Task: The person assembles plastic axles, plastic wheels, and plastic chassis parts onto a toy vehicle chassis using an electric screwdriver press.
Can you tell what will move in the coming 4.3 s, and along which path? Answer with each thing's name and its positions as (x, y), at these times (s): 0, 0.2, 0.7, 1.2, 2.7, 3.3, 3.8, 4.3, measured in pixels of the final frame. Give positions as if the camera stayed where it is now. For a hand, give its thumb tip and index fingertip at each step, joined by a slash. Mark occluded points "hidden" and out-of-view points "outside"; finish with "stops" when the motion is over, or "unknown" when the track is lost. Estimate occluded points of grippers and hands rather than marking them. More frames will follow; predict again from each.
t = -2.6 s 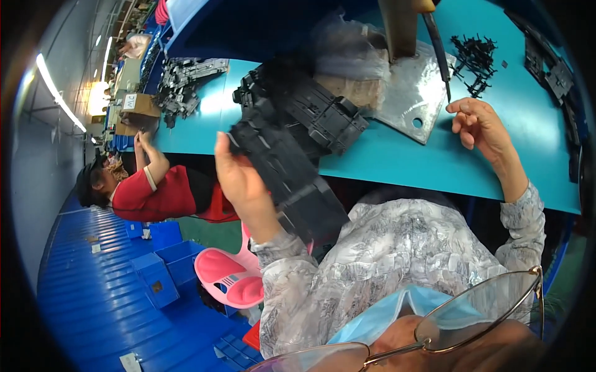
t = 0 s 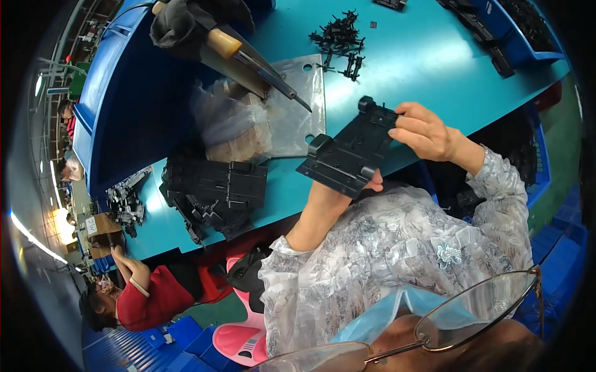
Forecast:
black toy vehicle chassis: (352, 149) (361, 157) (352, 166) (343, 162) (350, 163) (365, 164) (364, 165) (370, 165)
black plastic axle: (351, 65) (351, 65) (351, 65) (352, 69) hidden (357, 126) (358, 126) (359, 116)
black plastic axle: (358, 67) (358, 67) (358, 67) (358, 67) (369, 58) stops
left hand: (337, 152)/(365, 141) (323, 145)/(347, 129) (359, 146)/(366, 130) (332, 137)/(347, 121) (329, 133)/(344, 129) (349, 135)/(346, 118) (351, 138)/(346, 117) (364, 138)/(353, 117)
right hand: (405, 129)/(400, 125) (401, 133)/(396, 129) (366, 124)/(356, 101) (366, 67)/(358, 58) (384, 114)/(379, 111) (367, 131)/(359, 121) (357, 123)/(362, 120) (365, 118)/(358, 108)

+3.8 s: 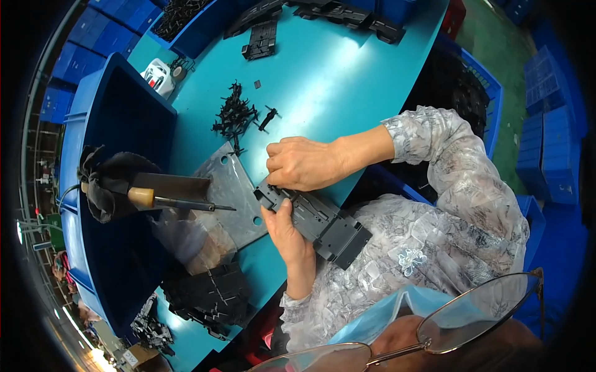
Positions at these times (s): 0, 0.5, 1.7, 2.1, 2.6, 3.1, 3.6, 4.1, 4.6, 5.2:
black toy vehicle chassis: (312, 217) (315, 215) (317, 217) (318, 219) (310, 219) (310, 221) (311, 223) (310, 220) (321, 194) (296, 208)
black plastic axle: (284, 191) (277, 185) (273, 191) (274, 195) (271, 192) (269, 195) (270, 197) (270, 194) hidden hidden
left hand: (287, 201)/(275, 184) (296, 197)/(280, 182) (301, 200)/(284, 183) (287, 197)/(283, 186) (275, 202)/(279, 191) (273, 203)/(280, 191) (276, 202)/(282, 191) (276, 200)/(279, 189) (288, 185)/(281, 175) (259, 216)/(259, 208)
right hand: (285, 186)/(288, 180) (288, 178)/(277, 175) (288, 188)/(275, 180) (289, 192)/(272, 186) (294, 179)/(280, 172) (294, 185)/(280, 175) (298, 185)/(282, 177) (295, 180)/(280, 177) (282, 183)/(281, 180) (263, 183)/(272, 198)

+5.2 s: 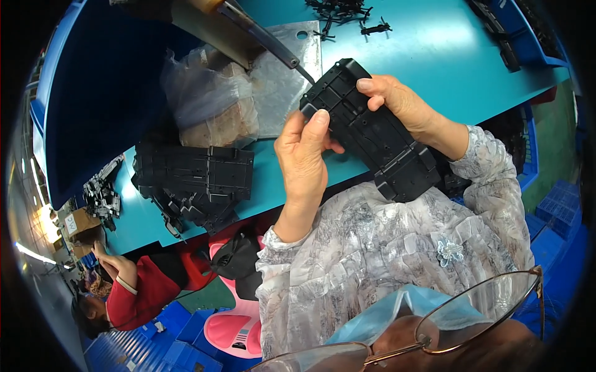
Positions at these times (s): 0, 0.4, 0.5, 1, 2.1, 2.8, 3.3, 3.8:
black toy vehicle chassis: (370, 130) (360, 147) (359, 150) (354, 158) (351, 158) (351, 156) (350, 155) (344, 158)
left hand: (322, 113)/(322, 105) (298, 121)/(309, 115) (297, 125)/(306, 121) (285, 136)/(291, 123) (286, 138)/(296, 122) (290, 139)/(300, 116) (298, 141)/(306, 119) (293, 133)/(302, 116)
right hand: (357, 81)/(346, 103) (347, 79)/(348, 90) (346, 84)/(352, 94) (343, 86)/(340, 94) (349, 85)/(341, 94) (349, 87)/(334, 97) (354, 90)/(337, 98) (346, 88)/(352, 101)

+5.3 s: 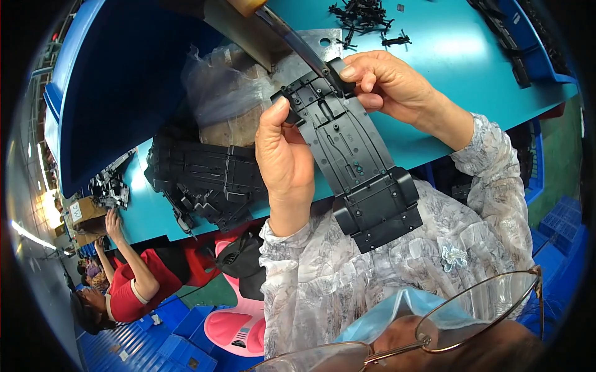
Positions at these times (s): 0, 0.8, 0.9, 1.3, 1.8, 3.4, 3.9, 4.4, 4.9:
black toy vehicle chassis: (348, 151) (350, 151) (351, 151) (350, 151) (350, 152) (378, 158) (392, 161) stops
left hand: (278, 105)/(286, 97) (282, 105)/(290, 97) (282, 106)/(291, 98) (279, 104)/(287, 98) (282, 103)/(287, 98) (315, 120)/(328, 112) (327, 119)/(343, 110) (327, 115)/(342, 106) (330, 115)/(348, 106)
right hand: (348, 71)/(349, 83) (349, 73)/(367, 87) (349, 73)/(365, 86) (351, 72)/(366, 85) (352, 72)/(371, 84) (373, 83)/(380, 93) (396, 82)/(400, 93) (396, 80)/(404, 92) (398, 81)/(408, 94)

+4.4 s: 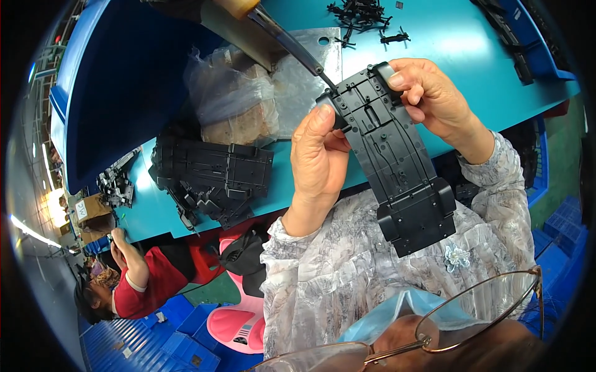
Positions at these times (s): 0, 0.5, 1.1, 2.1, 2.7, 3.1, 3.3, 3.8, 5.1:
black toy vehicle chassis: (388, 156) (388, 155) (390, 156) (386, 161) (382, 149) (379, 142) stops
left hand: (324, 113)/(338, 104) (327, 113)/(344, 103) (327, 110)/(345, 110) (325, 107)/(346, 105) (316, 100)/(333, 98) (305, 88)/(318, 83) (295, 85)/(316, 77) (310, 85)/(320, 78) unknown
right hand: (393, 77)/(401, 89) (394, 78)/(406, 91) (400, 82)/(392, 89) (399, 88)/(412, 99) (387, 73)/(401, 88) (377, 56)/(390, 74) (379, 53)/(388, 71) (382, 52)/(388, 69) (378, 50)/(397, 70)

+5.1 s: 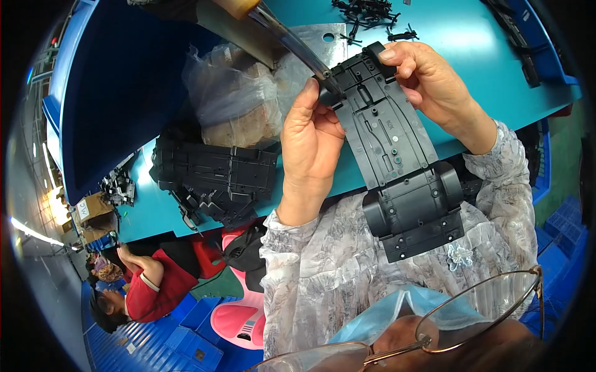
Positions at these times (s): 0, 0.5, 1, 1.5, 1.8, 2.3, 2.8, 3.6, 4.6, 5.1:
black toy vehicle chassis: (389, 146) (395, 147) (392, 144) (389, 145) (389, 146) (388, 146) (386, 157) (201, 171) stops
black toy vehicle chassis: hidden hidden hidden hidden hidden hidden hidden outside outside (457, 9)
right hand: (388, 51)/(406, 72) (391, 51)/(401, 69) (387, 49)/(401, 69) (389, 51)/(396, 70) (388, 51)/(400, 72) (388, 50)/(394, 72) (382, 70)/(390, 88) (387, 92)/(375, 97) (453, 2)/outside (463, 29)/(464, 34)

